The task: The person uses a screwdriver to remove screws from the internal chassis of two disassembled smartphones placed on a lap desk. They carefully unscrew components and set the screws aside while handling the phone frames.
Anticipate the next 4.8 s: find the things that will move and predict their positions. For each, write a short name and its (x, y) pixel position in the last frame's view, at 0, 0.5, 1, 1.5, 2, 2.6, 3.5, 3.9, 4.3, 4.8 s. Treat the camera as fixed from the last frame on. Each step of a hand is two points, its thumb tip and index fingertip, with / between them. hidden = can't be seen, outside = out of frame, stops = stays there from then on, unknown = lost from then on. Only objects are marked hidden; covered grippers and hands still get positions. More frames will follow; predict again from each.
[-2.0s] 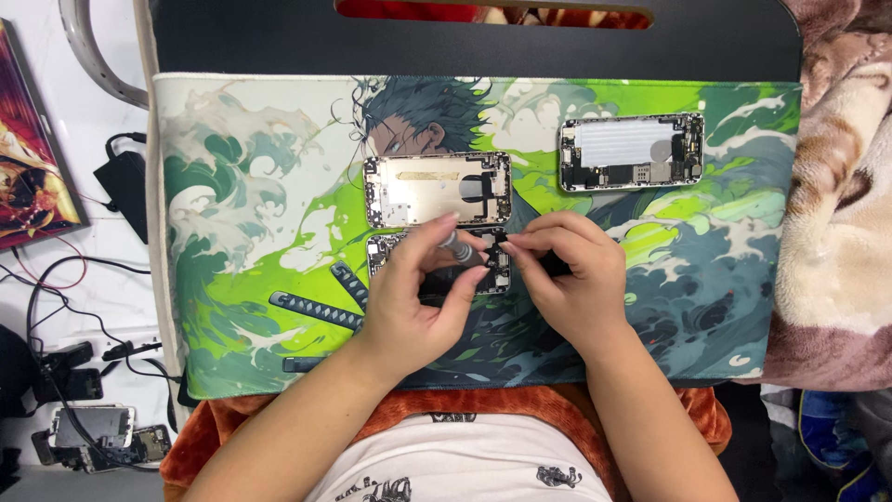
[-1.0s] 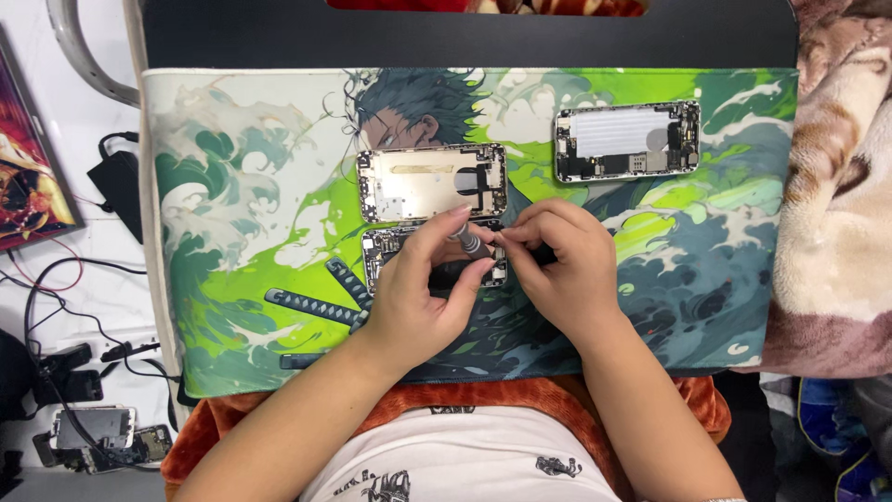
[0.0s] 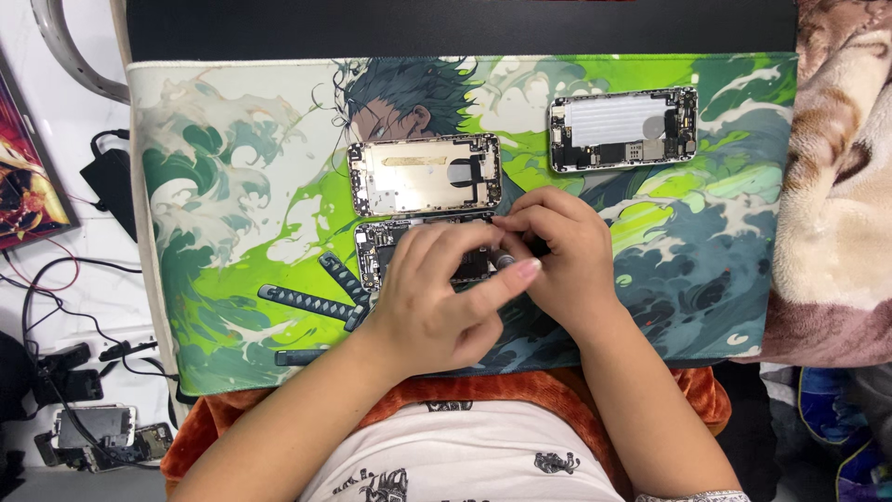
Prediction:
gray precision screwdriver: (503, 261) (502, 256) (447, 219) (455, 222) (464, 223) (457, 228) (468, 243) (480, 249) (480, 248) (499, 281)
left hand: (495, 302)/(537, 269) (492, 280)/(520, 253) (462, 242)/(417, 182) (472, 244)/(426, 187) (475, 247)/(438, 191) (471, 246)/(432, 199) (481, 261)/(461, 214) (493, 267)/(483, 224) (491, 265)/(484, 222) (478, 326)/(521, 298)

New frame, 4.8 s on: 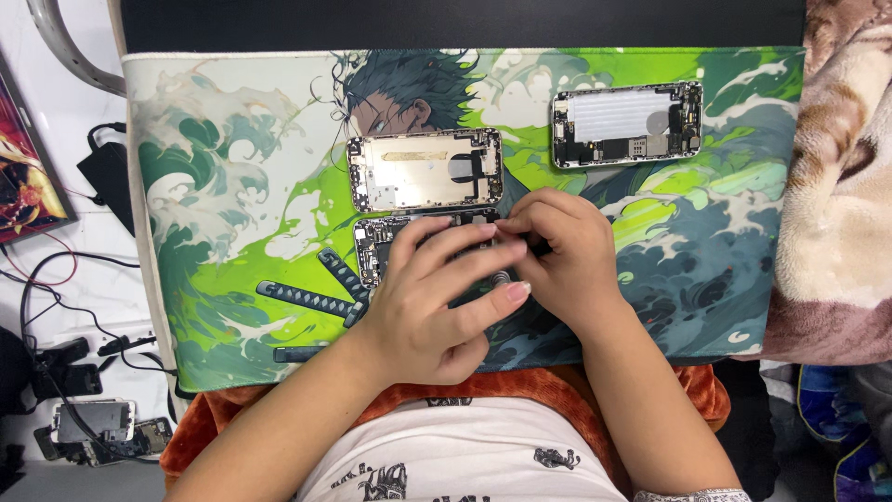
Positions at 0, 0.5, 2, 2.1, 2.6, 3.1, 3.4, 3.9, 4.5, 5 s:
gray precision screwdriver: (499, 278) hidden (496, 262) (494, 255) (484, 258) (468, 245) (476, 249) (475, 246) (471, 246) (449, 230)
left hand: (477, 322)/(521, 295) (488, 274)/(501, 251) (475, 301)/(520, 267) (472, 295)/(515, 260) (488, 269)/(490, 242) (483, 262)/(465, 222) (487, 264)/(478, 225) (487, 264)/(474, 220) (484, 264)/(468, 219) (461, 249)/(423, 201)
right hand: (501, 237)/(511, 227) (494, 231)/(511, 229) (492, 234)/(515, 232) (492, 233)/(515, 233) (497, 232)/(512, 231) (494, 232)/(508, 230) (495, 232)/(501, 226) (495, 232)/(503, 228) (497, 231)/(501, 223) (486, 253)/(492, 242)

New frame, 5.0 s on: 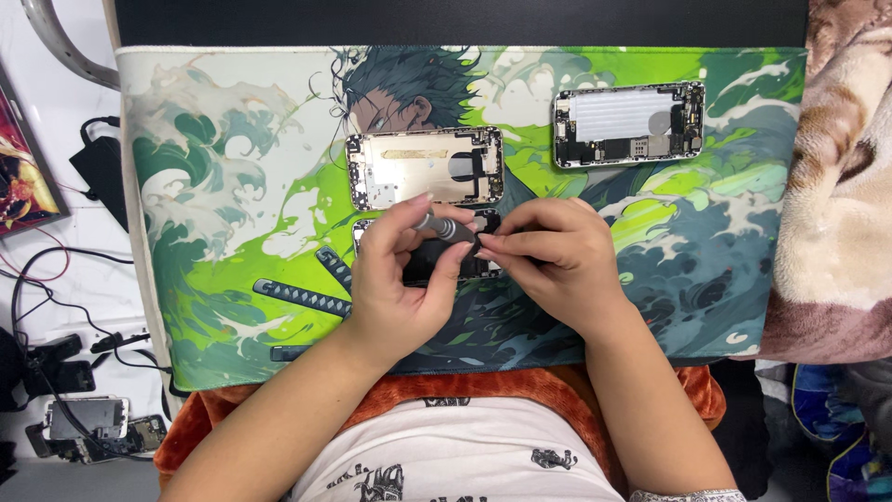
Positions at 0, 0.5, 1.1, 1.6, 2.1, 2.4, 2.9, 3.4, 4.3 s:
gray precision screwdriver: (450, 230) (449, 231) (453, 237) (487, 264) (497, 277) (503, 285) (504, 293) (505, 285) (494, 269)
left hand: (462, 249)/(426, 200) (463, 248)/(423, 207) (471, 252)/(428, 215) (499, 280)/(490, 245) (498, 287)/(510, 259) (489, 321)/(534, 305) (474, 331)/(518, 309) (485, 327)/(534, 310) (495, 279)/(496, 248)
right hand: (487, 253)/(493, 242) (488, 248)/(494, 238) (492, 248)/(503, 237) (505, 225)/(512, 219) (499, 228)/(519, 228) (497, 226)/(521, 228) (500, 225)/(520, 227) (500, 225)/(524, 227) (503, 225)/(512, 221)

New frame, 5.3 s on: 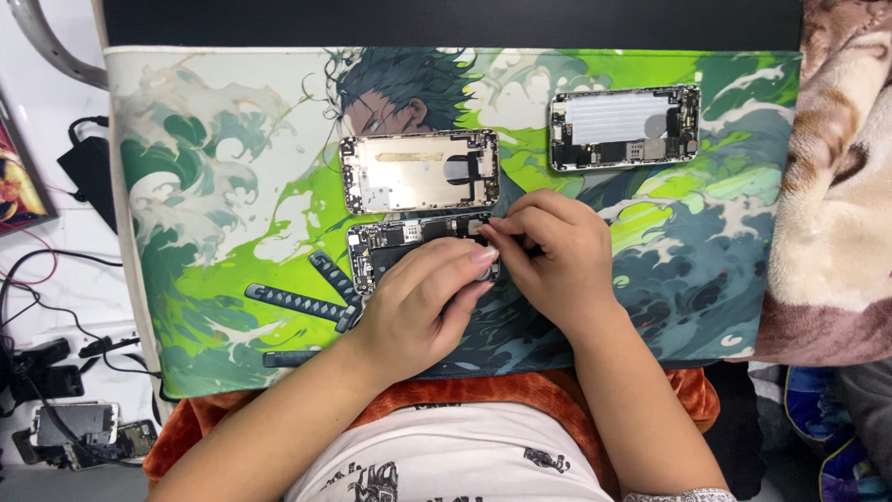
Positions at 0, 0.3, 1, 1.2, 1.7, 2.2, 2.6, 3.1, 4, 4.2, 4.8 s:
gray precision screwdriver: (484, 271) (479, 266) (470, 265) (474, 267) (438, 250) (435, 259) (444, 255) (429, 239) (446, 232) (454, 234) (490, 260)
left hand: (488, 285)/(485, 252) (485, 279)/(479, 249) (481, 280)/(464, 247) (483, 281)/(470, 249) (451, 268)/(405, 234) (447, 272)/(394, 250) (455, 270)/(407, 240) (448, 256)/(400, 219) (458, 249)/(422, 209) (464, 251)/(434, 211) (478, 289)/(505, 269)
right hand: (485, 227)/(504, 227) (487, 224)/(506, 224) (495, 226)/(501, 220) (496, 229)/(501, 223) (484, 257)/(492, 242) (484, 262)/(491, 249) (485, 262)/(491, 248) (510, 222)/(511, 220) (507, 214)/(520, 214) (499, 219)/(521, 224) (500, 226)/(517, 227)

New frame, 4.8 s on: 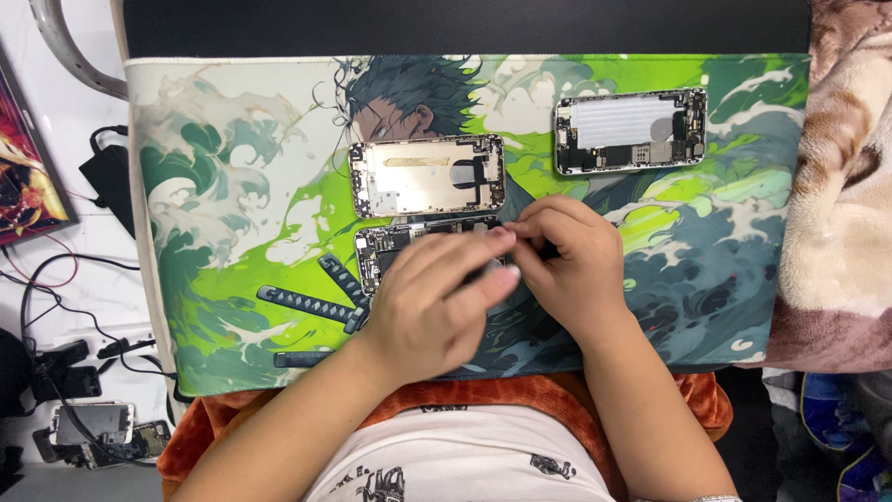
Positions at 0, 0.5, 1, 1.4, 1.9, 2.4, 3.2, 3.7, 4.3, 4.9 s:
gray precision screwdriver: (493, 266) (490, 260) (494, 250) (456, 242) (455, 250) (467, 282) (499, 299) (497, 289) (499, 285) (483, 272)
left hand: (482, 295)/(508, 275) (471, 303)/(514, 270) (478, 269)/(483, 243) (463, 258)/(435, 223) (462, 262)/(428, 233) (480, 293)/(459, 269) (479, 328)/(515, 312) (470, 330)/(521, 303) (501, 307)/(520, 291) (483, 285)/(478, 263)
right hand: (504, 233)/(521, 234) (496, 232)/(528, 241) (507, 234)/(512, 225) (490, 257)/(501, 244) (492, 256)/(503, 246) (511, 226)/(512, 218) (502, 237)/(518, 233) (501, 235)/(519, 233) (493, 238)/(516, 235) (492, 234)/(516, 237)

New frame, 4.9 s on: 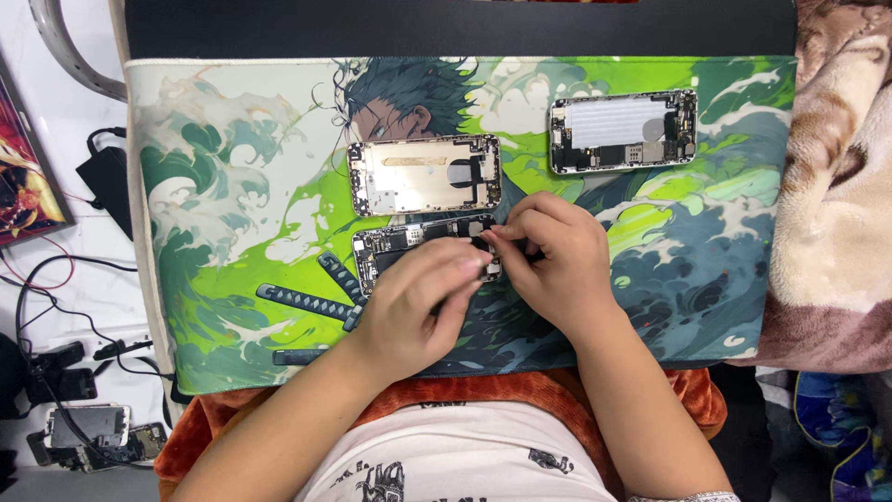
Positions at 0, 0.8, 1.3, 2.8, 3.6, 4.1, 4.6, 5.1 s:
gray precision screwdriver: (478, 271) (475, 268) (475, 270) (490, 275) (444, 251) (357, 178) outside outside
left hand: (478, 284)/(473, 262) (484, 283)/(476, 251) (487, 285)/(476, 254) (484, 287)/(488, 261) (458, 273)/(413, 227) (385, 198)/(295, 133) (256, 13)/outside (278, 4)/outside
right hand: (487, 233)/(511, 236) (488, 234)/(508, 236) (487, 235)/(511, 237) (485, 235)/(508, 237) (475, 270)/(486, 258) (481, 236)/(497, 226) (403, 169)/(418, 167) (403, 159)/(424, 154)

